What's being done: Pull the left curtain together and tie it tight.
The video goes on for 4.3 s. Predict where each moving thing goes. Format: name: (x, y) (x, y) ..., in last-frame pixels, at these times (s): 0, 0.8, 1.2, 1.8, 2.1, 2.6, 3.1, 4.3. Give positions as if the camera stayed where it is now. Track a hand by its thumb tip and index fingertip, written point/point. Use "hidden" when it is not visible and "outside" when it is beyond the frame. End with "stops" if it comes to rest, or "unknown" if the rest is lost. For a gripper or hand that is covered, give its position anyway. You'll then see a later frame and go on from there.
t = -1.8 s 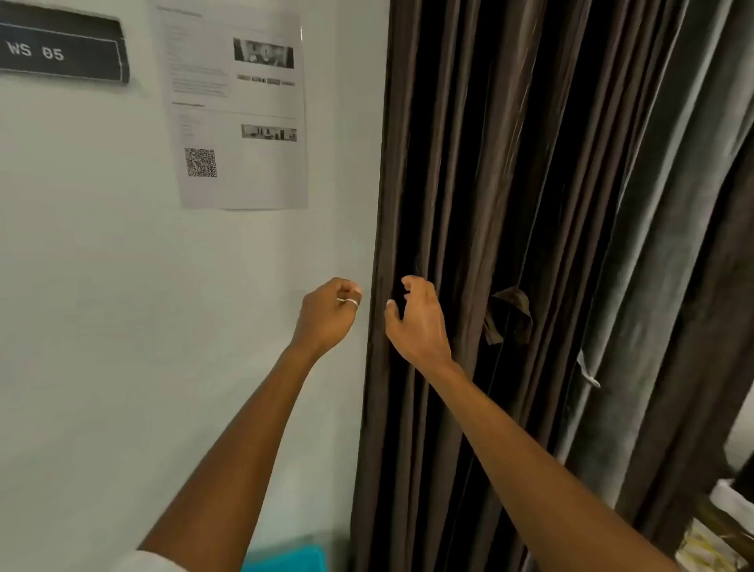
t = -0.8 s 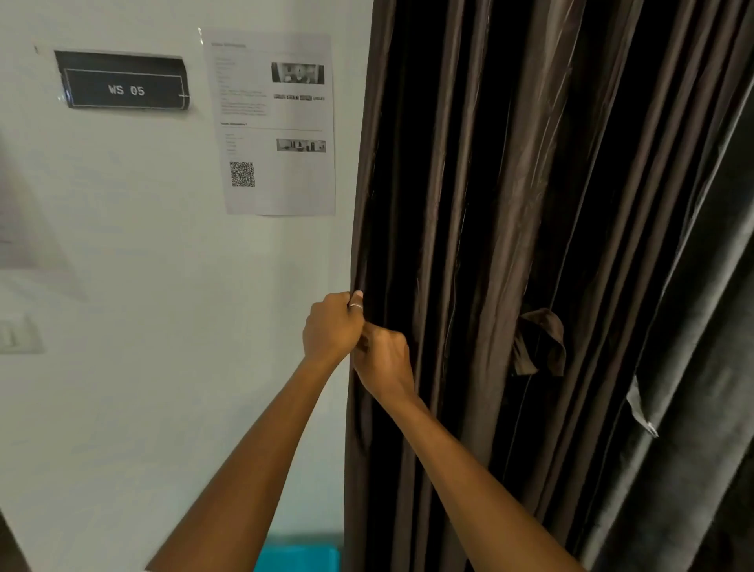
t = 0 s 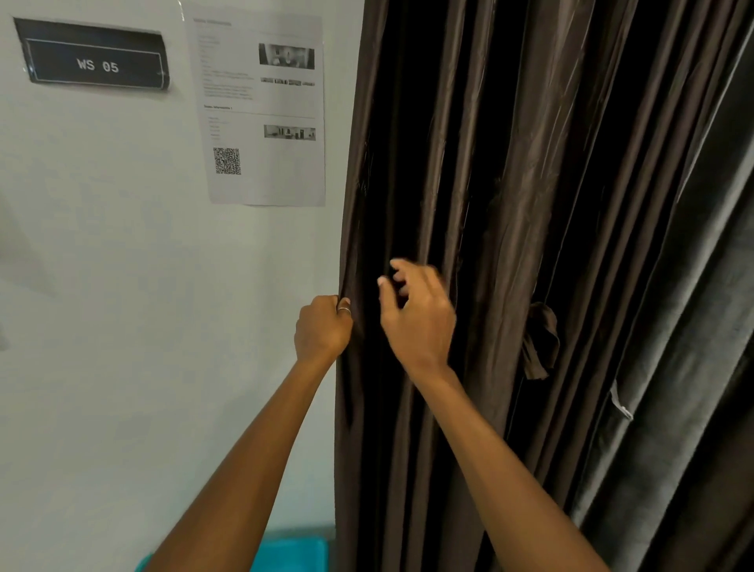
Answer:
left hand: (344, 295)/(345, 320) (352, 300)/(350, 329) (353, 304)/(361, 325) (368, 302)/(367, 332) (356, 304)/(359, 332) (355, 308)/(354, 333) (360, 306)/(362, 335) (382, 310)/(380, 336)
right hand: (387, 277)/(398, 261) (373, 333)/(371, 338) (361, 337)/(357, 328) (366, 343)/(362, 351) (401, 319)/(402, 303) (424, 315)/(439, 305) (398, 334)/(397, 320) (361, 350)/(358, 348)

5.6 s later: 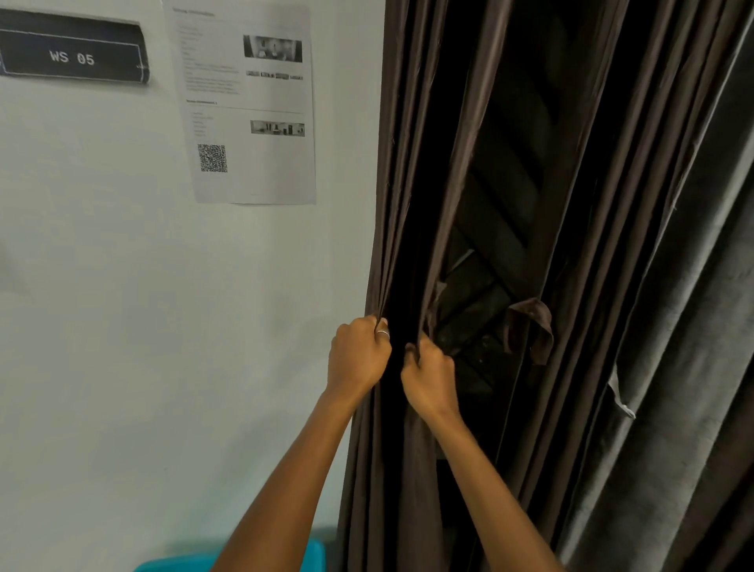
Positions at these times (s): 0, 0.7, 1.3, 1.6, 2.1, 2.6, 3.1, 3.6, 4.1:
dark brown curtain with attached tie: (408, 283) (406, 276) (405, 278) (403, 276) (426, 280) (425, 282) (417, 283) (426, 282) (407, 281)
left hand: (380, 318)/(382, 345) (390, 324)/(389, 347) (392, 319)/(397, 338) (352, 291)/(362, 302) (382, 277)/(403, 285) (377, 279)/(391, 279) (378, 278)/(375, 293) (453, 314)/(395, 276) (394, 297)/(369, 292)
right hand: (412, 349)/(406, 333) (375, 354)/(383, 338) (389, 342)/(389, 337) (400, 357)/(397, 376) (438, 364)/(425, 357) (439, 359)/(425, 349) (425, 358)/(427, 362) (421, 369)/(435, 356) (421, 333)/(441, 315)

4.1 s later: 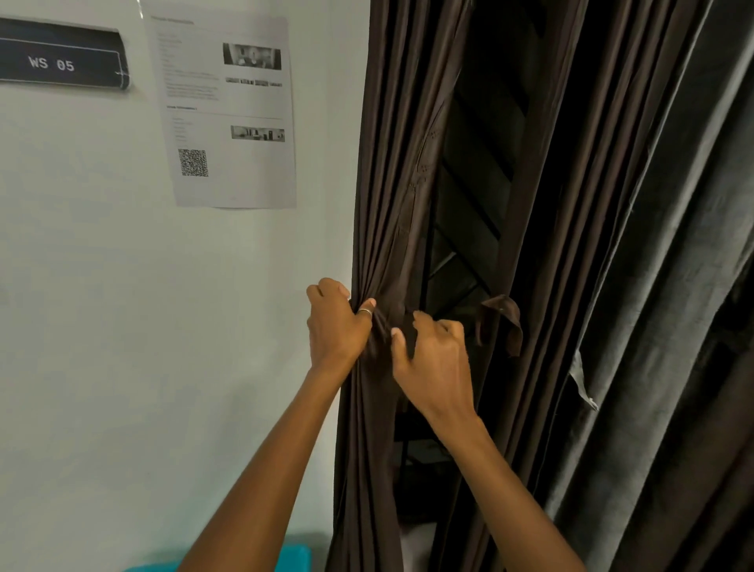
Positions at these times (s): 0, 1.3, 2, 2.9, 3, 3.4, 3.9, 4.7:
left hand: (370, 298)/(345, 293) (360, 304)/(351, 322) (362, 315)/(363, 324) (394, 298)/(380, 285) (393, 295)/(379, 289) (371, 294)/(368, 302) (383, 305)/(393, 306) (376, 291)/(376, 317)
right hand: (394, 333)/(415, 316) (361, 342)/(385, 294) (373, 335)/(385, 286) (364, 343)/(362, 314) (364, 336)/(362, 312) (382, 333)/(385, 318) (388, 321)/(386, 318) (383, 284)/(389, 279)

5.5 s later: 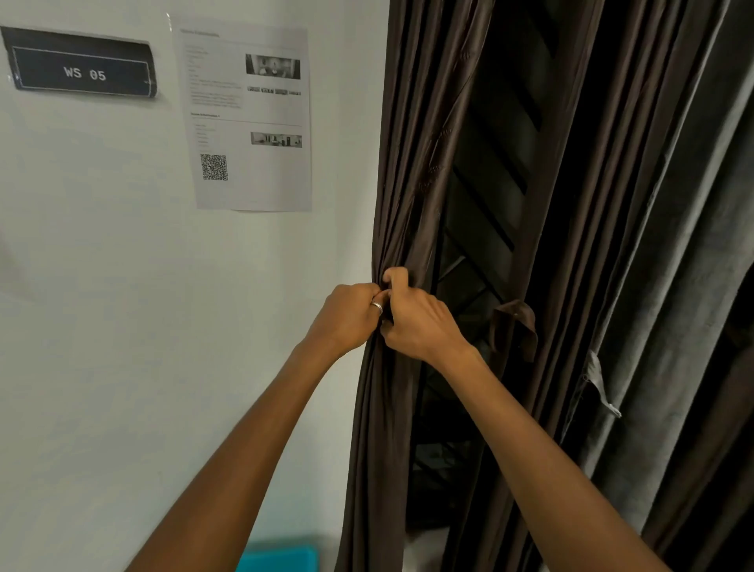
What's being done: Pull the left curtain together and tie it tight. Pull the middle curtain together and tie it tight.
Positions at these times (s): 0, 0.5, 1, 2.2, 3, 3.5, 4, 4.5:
dark brown curtain with attached tie: (565, 283) (565, 283) (565, 283) (565, 283) (565, 283) (565, 283) (565, 283) (585, 291)
left hand: (382, 292)/(379, 313) (389, 289)/(386, 301) (391, 303)/(389, 292) (369, 300)/(374, 290) (388, 308)/(368, 289) (472, 345)/(469, 350) (503, 341)/(503, 344) (505, 296)/(484, 294)
right hand: (388, 321)/(386, 284) (399, 313)/(400, 301) (416, 311)/(412, 303) (434, 309)/(430, 308) (462, 318)/(456, 313) (529, 345)/(521, 344) (543, 345)/(535, 342) (552, 290)/(563, 281)

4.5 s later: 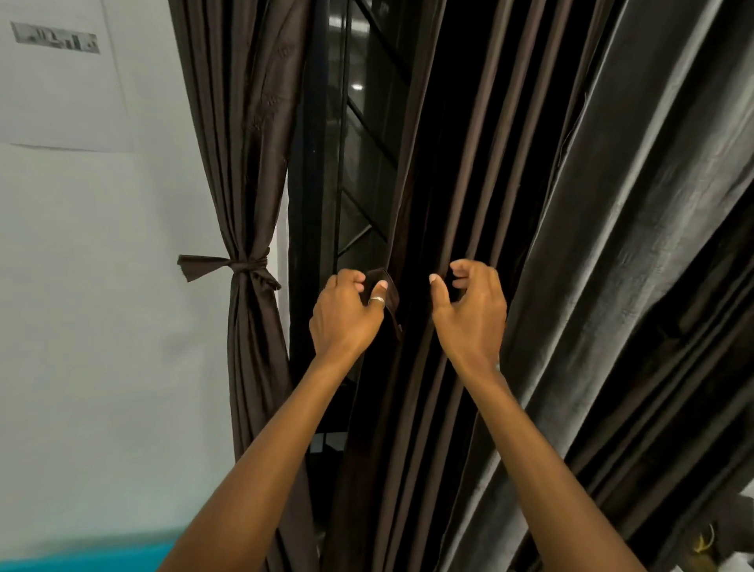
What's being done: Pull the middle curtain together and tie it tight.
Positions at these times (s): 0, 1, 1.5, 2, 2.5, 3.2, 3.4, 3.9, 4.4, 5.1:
dark brown curtain with attached tie: (438, 283) (482, 269) (504, 270) (523, 274) (510, 275) (511, 276) (507, 278) (518, 276) (517, 282) (517, 282)
left hand: (384, 279)/(364, 275) (364, 282)/(347, 272) (387, 296)/(388, 297) (427, 302)/(411, 330) (397, 301)/(388, 333) (404, 304)/(394, 338) (400, 304)/(393, 337) (429, 301)/(399, 337) (393, 299)/(379, 335) (417, 308)/(404, 345)
right hand: (438, 275)/(455, 264) (447, 285)/(448, 302) (404, 330)/(406, 296) (386, 344)/(386, 359) (468, 284)/(476, 254) (414, 327)/(413, 323) (400, 331)/(402, 309) (398, 337)/(401, 328) (491, 287)/(533, 270) (421, 335)/(419, 333)

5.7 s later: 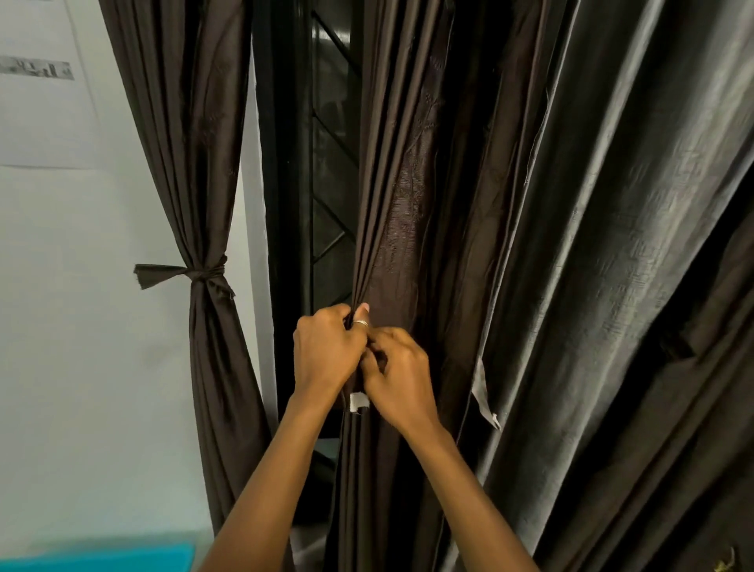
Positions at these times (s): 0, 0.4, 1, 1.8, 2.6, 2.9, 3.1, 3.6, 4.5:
dark brown curtain with attached tie: (424, 283) (420, 287) (402, 287) (408, 283) (399, 270) (393, 266) (389, 267) (397, 267) (397, 269)
left hand: (364, 304)/(349, 342) (353, 305)/(334, 343) (373, 315)/(359, 351) (396, 308)/(369, 350) (366, 323)/(372, 326) (354, 321)/(363, 324) (349, 318)/(359, 317) (366, 315)/(348, 287) (374, 297)/(347, 312)
right hand: (367, 348)/(361, 337) (484, 330)/(510, 316) (378, 350)/(372, 332) (370, 355)/(375, 339) (425, 281)/(414, 284) (397, 301)/(388, 325) (393, 301)/(380, 322) (401, 322)/(396, 324) (424, 313)/(412, 314)

